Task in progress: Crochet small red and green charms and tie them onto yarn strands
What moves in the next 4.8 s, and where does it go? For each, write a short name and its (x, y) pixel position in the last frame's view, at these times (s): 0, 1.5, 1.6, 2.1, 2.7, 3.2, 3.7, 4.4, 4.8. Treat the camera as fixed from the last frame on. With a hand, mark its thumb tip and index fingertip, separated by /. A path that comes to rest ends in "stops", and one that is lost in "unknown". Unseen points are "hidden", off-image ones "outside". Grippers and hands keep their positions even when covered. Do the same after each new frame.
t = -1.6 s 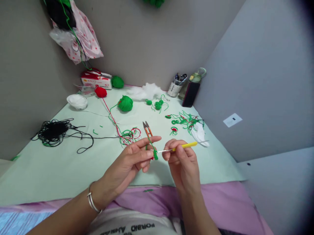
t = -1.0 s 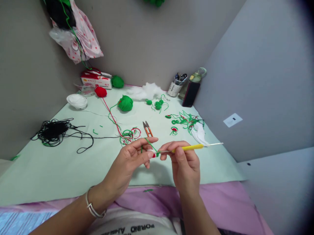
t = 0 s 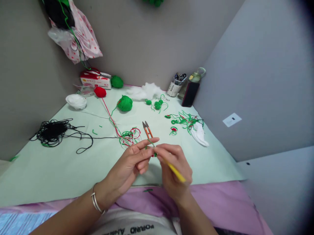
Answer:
yellow-handled crochet hook: (175, 171) (188, 154) (185, 157) (182, 156) (189, 166) (186, 153) (192, 153) (189, 158) (192, 159)
right hand: (163, 156)/(156, 151) (172, 149)/(164, 150) (165, 151)/(160, 148) (167, 150)/(161, 150) (170, 158)/(161, 154) (172, 150)/(165, 150) (174, 149)/(167, 149) (173, 155)/(163, 152) (174, 152)/(165, 151)

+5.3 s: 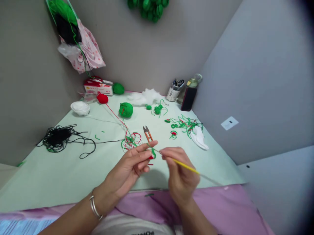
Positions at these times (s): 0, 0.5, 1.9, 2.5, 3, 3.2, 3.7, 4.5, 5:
yellow-handled crochet hook: (185, 166) (182, 150) (188, 160) (188, 165) (190, 163) (182, 159) (184, 154) (175, 177) (181, 158)
right hand: (167, 157)/(161, 153) (172, 149)/(163, 151) (174, 155)/(164, 154) (170, 159)/(161, 159) (172, 156)/(164, 154) (165, 154)/(158, 154) (169, 152)/(162, 152) (158, 165)/(151, 158) (164, 152)/(157, 151)

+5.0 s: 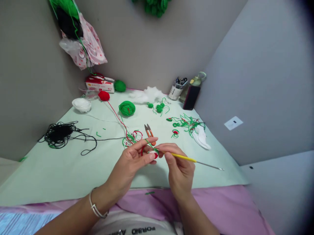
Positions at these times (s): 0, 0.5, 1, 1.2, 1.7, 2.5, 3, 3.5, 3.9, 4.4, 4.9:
yellow-handled crochet hook: (184, 157) (183, 153) (184, 152) (184, 150) (182, 174) (182, 161) (182, 148) (182, 173) (189, 161) (178, 163) (180, 156)
small red and green crochet charm: (156, 154) (154, 153) (157, 158) (155, 157) (151, 154) (150, 152) (153, 154) (149, 152) (149, 150) (151, 151) (153, 152)
left hand: (157, 153)/(158, 139) (154, 151)/(155, 137) (156, 158)/(159, 140) (155, 155)/(157, 141) (153, 155)/(152, 138) (151, 149)/(154, 141) (153, 151)/(156, 142) (151, 152)/(151, 138) (150, 149)/(152, 137) (151, 148)/(154, 139) (155, 151)/(155, 136)
right hand: (166, 151)/(159, 150) (168, 149)/(161, 149) (171, 151)/(165, 151) (174, 148)/(167, 150) (163, 165)/(155, 158) (165, 155)/(159, 150) (172, 147)/(164, 148) (164, 163)/(156, 158) (168, 154)/(160, 151) (163, 155)/(156, 149) (164, 152)/(158, 151)

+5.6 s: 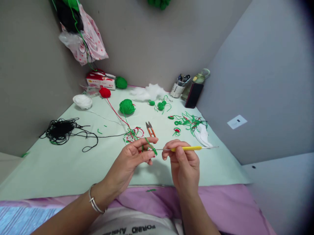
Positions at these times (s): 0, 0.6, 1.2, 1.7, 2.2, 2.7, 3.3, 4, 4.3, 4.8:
yellow-handled crochet hook: (187, 149) (193, 157) (192, 156) (191, 155) (190, 152) (185, 158) (171, 136) (168, 135) (168, 138) (168, 141)
small red and green crochet charm: (155, 153) (154, 152) (154, 153) (154, 154) (155, 155) (150, 153) (154, 140) (153, 140) (153, 139) (154, 142)
left hand: (157, 151)/(158, 140) (155, 151)/(157, 139) (156, 151)/(158, 139) (155, 153)/(157, 138) (157, 153)/(157, 137) (151, 152)/(149, 131) (157, 135)/(159, 130) (157, 135)/(160, 134) (156, 134)/(159, 133) (158, 137)/(159, 132)
right hand: (177, 147)/(170, 148) (179, 152)/(170, 152) (177, 151)/(169, 152) (177, 151)/(168, 152) (177, 149)/(169, 151) (169, 152)/(161, 152) (160, 134)/(156, 134) (158, 133)/(152, 134) (156, 135)/(152, 138) (157, 138)/(154, 138)

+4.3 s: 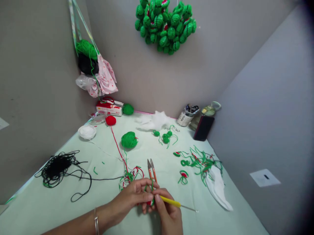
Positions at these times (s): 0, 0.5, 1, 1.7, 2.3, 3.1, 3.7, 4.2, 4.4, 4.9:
yellow-handled crochet hook: (170, 202) (170, 216) outside outside outside outside outside outside outside outside
small red and green crochet charm: (151, 202) (152, 211) outside outside outside outside outside outside outside outside
left hand: (156, 196)/(160, 189) (156, 208)/(160, 191) outside/(150, 207) outside/(149, 202) outside/(146, 213) outside/(142, 206) outside/(141, 203) outside/(147, 217) outside/(145, 216) outside/(142, 205)
right hand: (156, 195)/(152, 195) (156, 208)/(153, 203) outside outside outside outside outside outside outside outside

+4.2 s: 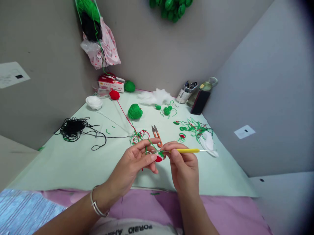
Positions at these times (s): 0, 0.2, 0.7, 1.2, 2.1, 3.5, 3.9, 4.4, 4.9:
yellow-handled crochet hook: (186, 151) (188, 147) (167, 184) (171, 173) (187, 149) (185, 158) (180, 161) (182, 155) (181, 168)
small red and green crochet charm: (159, 157) (158, 157) (149, 153) (151, 153) (153, 154) (148, 143) (147, 146) (147, 146) (150, 154)
left hand: (158, 153)/(161, 140) (157, 153)/(159, 140) (156, 152)/(155, 137) (157, 151)/(156, 137) (155, 152)/(157, 139) (149, 147)/(150, 133) (149, 148)/(150, 135) (148, 149)/(150, 136) (150, 149)/(152, 134)
right hand: (172, 149)/(166, 150) (177, 148)/(169, 152) (161, 160)/(153, 155) (161, 156)/(154, 151) (173, 148)/(165, 150) (162, 153)/(155, 154) (162, 154)/(154, 155) (162, 151)/(155, 154) (162, 157)/(154, 154)

